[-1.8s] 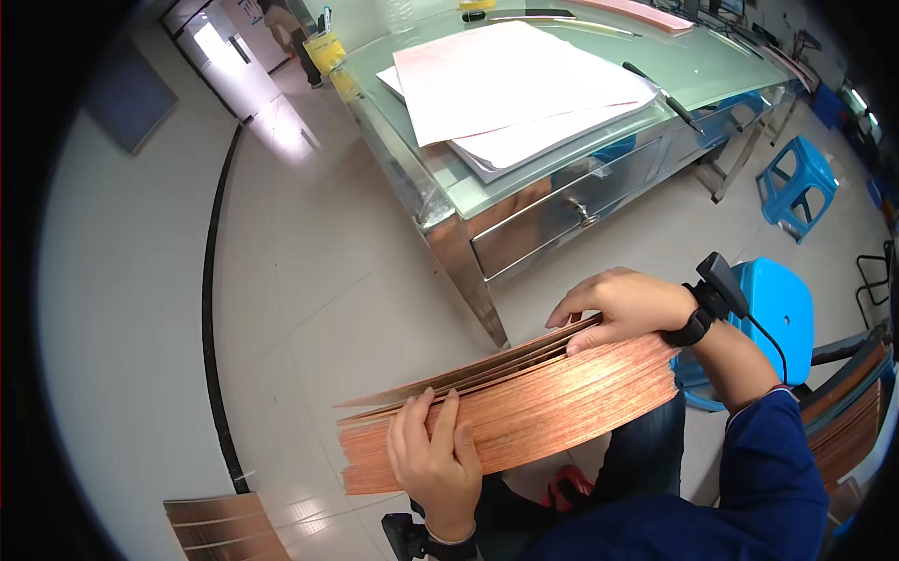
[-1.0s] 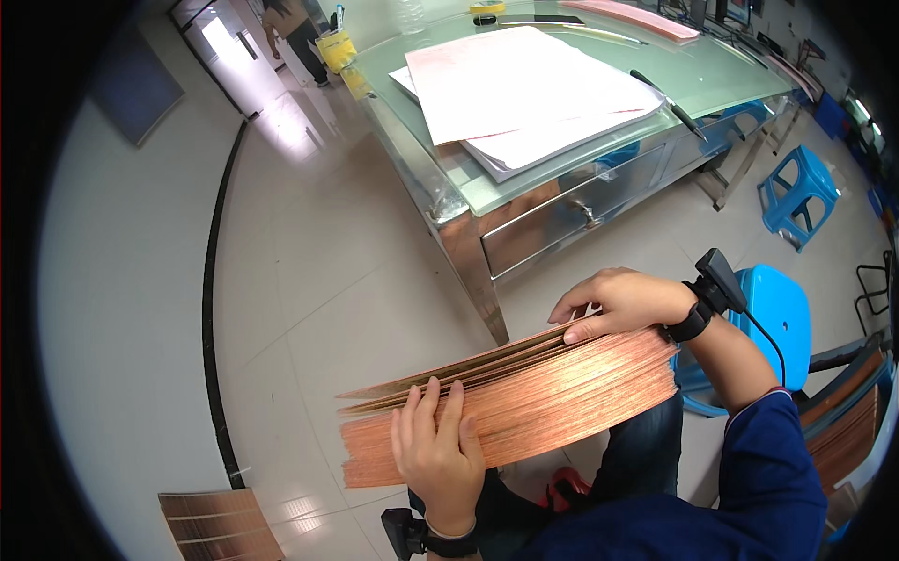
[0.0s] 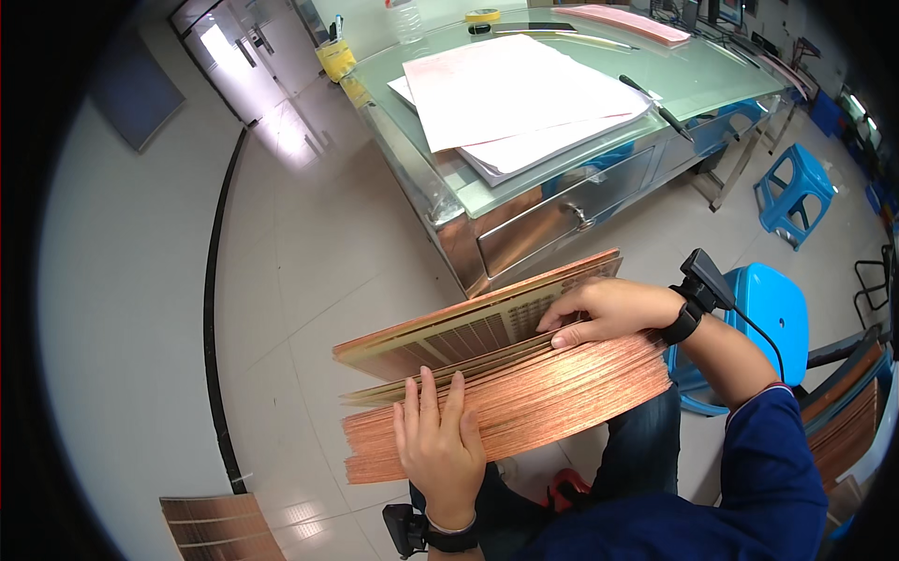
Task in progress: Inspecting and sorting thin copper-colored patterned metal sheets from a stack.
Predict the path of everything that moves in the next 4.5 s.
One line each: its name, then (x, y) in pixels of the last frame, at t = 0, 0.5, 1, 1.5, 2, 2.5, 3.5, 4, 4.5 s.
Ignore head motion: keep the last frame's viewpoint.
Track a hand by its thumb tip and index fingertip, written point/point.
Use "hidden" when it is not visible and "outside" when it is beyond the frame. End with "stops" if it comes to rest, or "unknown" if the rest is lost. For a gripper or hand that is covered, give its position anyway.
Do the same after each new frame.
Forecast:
right hand: (555, 346)/(546, 328) (552, 344)/(545, 323) (545, 325)/(539, 302) (554, 346)/(545, 331) (546, 324)/(534, 300) (549, 348)/(544, 335) (548, 357)/(540, 339) (547, 356)/(541, 344) (547, 366)/(546, 347)

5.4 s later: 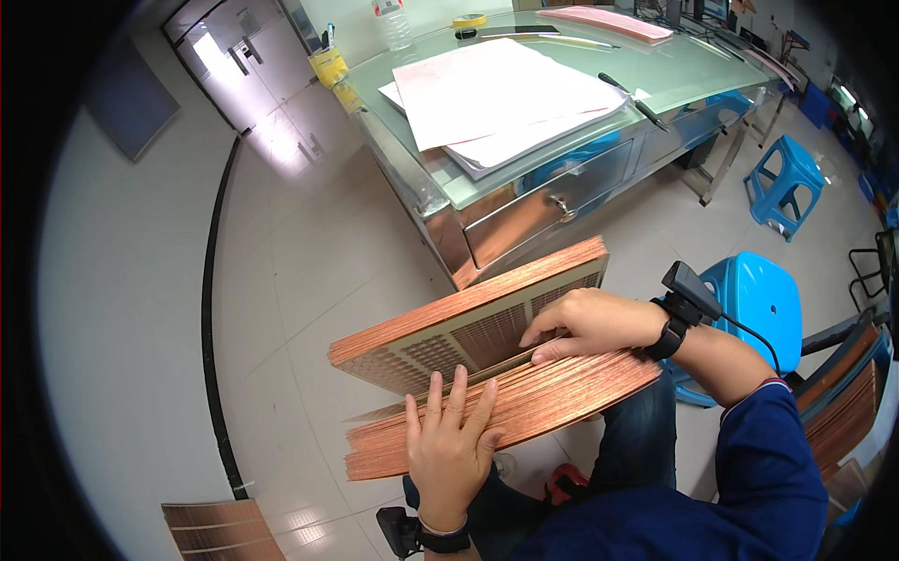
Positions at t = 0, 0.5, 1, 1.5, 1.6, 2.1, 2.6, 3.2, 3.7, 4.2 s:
right hand: (536, 361)/(533, 346) (537, 360)/(532, 346) (542, 364)/(531, 346) (523, 327)/(513, 300) (525, 344)/(514, 316) (537, 361)/(531, 347) (536, 369)/(530, 348) (534, 364)/(529, 344) (525, 341)/(515, 312) (540, 371)/(535, 356)

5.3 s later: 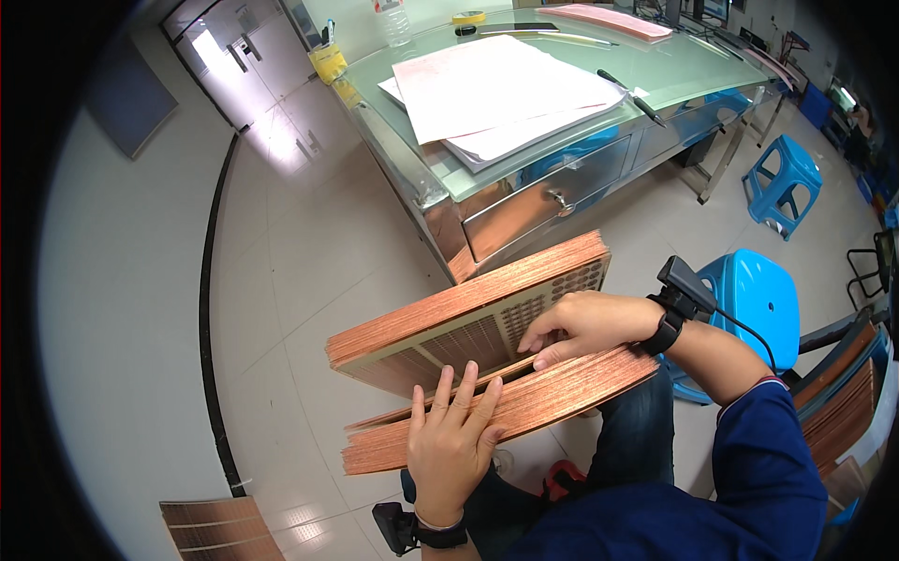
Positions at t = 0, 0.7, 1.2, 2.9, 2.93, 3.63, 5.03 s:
right hand: (537, 368)/(530, 350) (530, 346)/(519, 326) (543, 364)/(538, 352) (543, 364)/(533, 347) (543, 362)/(533, 345) (549, 372)/(541, 356) (547, 358)/(537, 335)

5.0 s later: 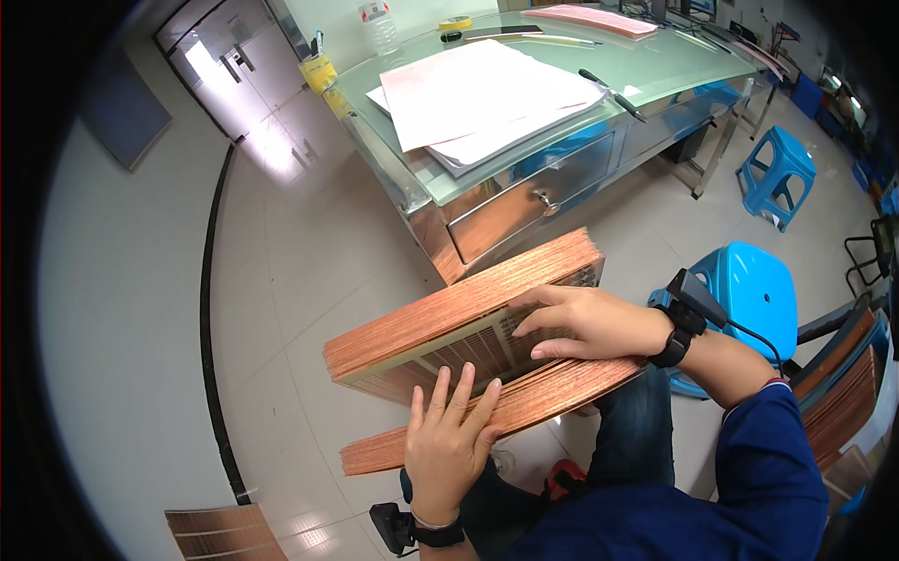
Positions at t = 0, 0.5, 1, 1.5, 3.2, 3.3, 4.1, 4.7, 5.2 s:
right hand: (536, 355)/(526, 333) (543, 373)/(539, 359) (541, 371)/(537, 353) (540, 369)/(534, 346) (542, 376)/(537, 362) (544, 379)/(536, 363) (540, 376)/(536, 361) (539, 369)/(532, 341) (548, 380)/(544, 366)

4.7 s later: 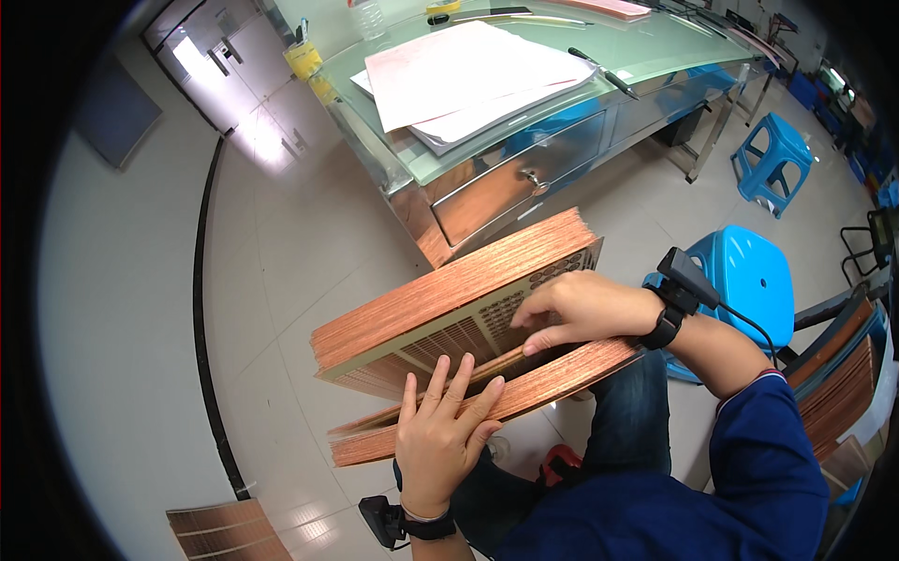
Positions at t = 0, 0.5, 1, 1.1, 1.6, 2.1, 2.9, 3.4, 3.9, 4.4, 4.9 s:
left hand: (506, 423)/(502, 379) (515, 424)/(495, 374) (520, 433)/(498, 385) (520, 433)/(499, 386) (522, 436)/(500, 390) (525, 440)/(504, 397) stops
right hand: (530, 353)/(523, 324) (539, 365)/(536, 350) (538, 363)/(536, 354) (538, 364)/(537, 356) (542, 369)/(537, 357) (548, 377)/(541, 358) (557, 375)/(549, 354) (556, 378)/(548, 354) (558, 380)/(545, 355) (534, 335)/(513, 303) (556, 378)/(542, 357)

